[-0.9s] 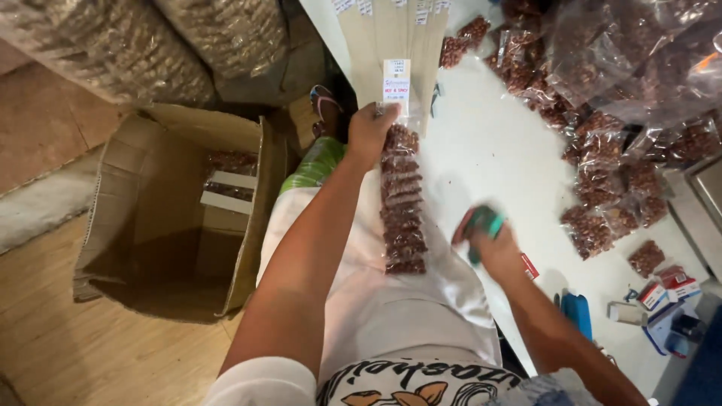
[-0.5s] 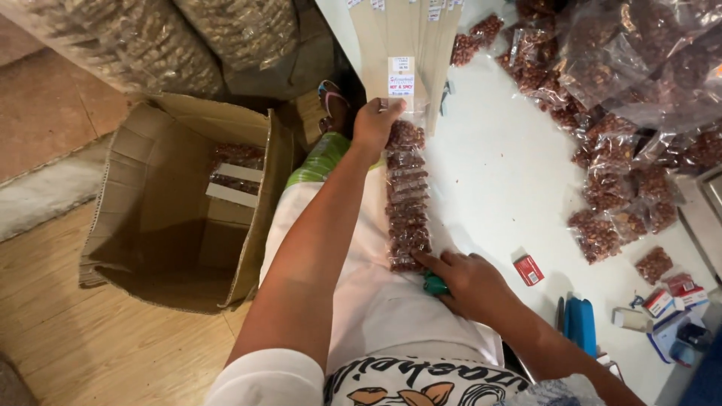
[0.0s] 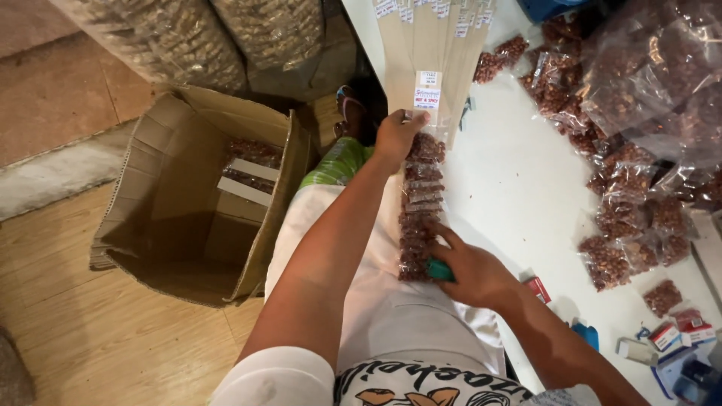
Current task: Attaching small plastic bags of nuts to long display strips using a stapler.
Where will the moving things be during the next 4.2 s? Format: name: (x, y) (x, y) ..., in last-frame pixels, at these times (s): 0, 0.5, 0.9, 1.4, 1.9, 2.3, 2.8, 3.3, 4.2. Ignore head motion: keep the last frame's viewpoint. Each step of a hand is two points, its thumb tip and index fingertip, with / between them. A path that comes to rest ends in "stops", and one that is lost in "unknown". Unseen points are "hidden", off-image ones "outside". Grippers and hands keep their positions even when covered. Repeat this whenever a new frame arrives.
display strip with attached nut bags: (423, 177) (423, 181) (422, 181) (263, 148) hidden hidden hidden hidden hidden
green stapler: (439, 270) (437, 254) (436, 242) (491, 241) (491, 257) (448, 226) (426, 181) (421, 168) (451, 202)
small row of staples: hidden hidden hidden hidden hidden hidden hidden (476, 136) (422, 207)
left hand: (434, 116)/(419, 120) (431, 117)/(421, 120) (429, 118)/(419, 122) (250, 140)/(248, 127) (294, 184)/(311, 166) (431, 232)/(445, 204) (393, 190)/(407, 183) (388, 175)/(403, 167) (419, 193)/(435, 194)
right hand: (436, 285)/(423, 256) (435, 270)/(419, 242) (431, 258)/(419, 228) (481, 255)/(459, 240) (479, 264)/(465, 254) (436, 229)/(441, 220) (464, 140)/(467, 135) (474, 137)/(481, 126) (425, 212)/(422, 201)

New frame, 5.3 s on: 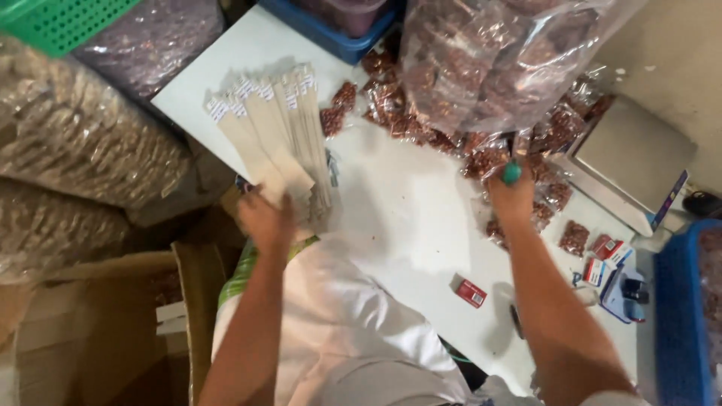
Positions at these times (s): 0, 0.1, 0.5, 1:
green stapler: (511, 173) (494, 154) (464, 198) (477, 214)
small bag of nuts: hidden hidden (458, 184) (428, 229)
small bag of nuts: (483, 164) (476, 159) (479, 177) (451, 210)
right hand: (488, 185)/(501, 165) (481, 173)/(493, 138) (470, 209)/(446, 177) (453, 231)/(458, 209)

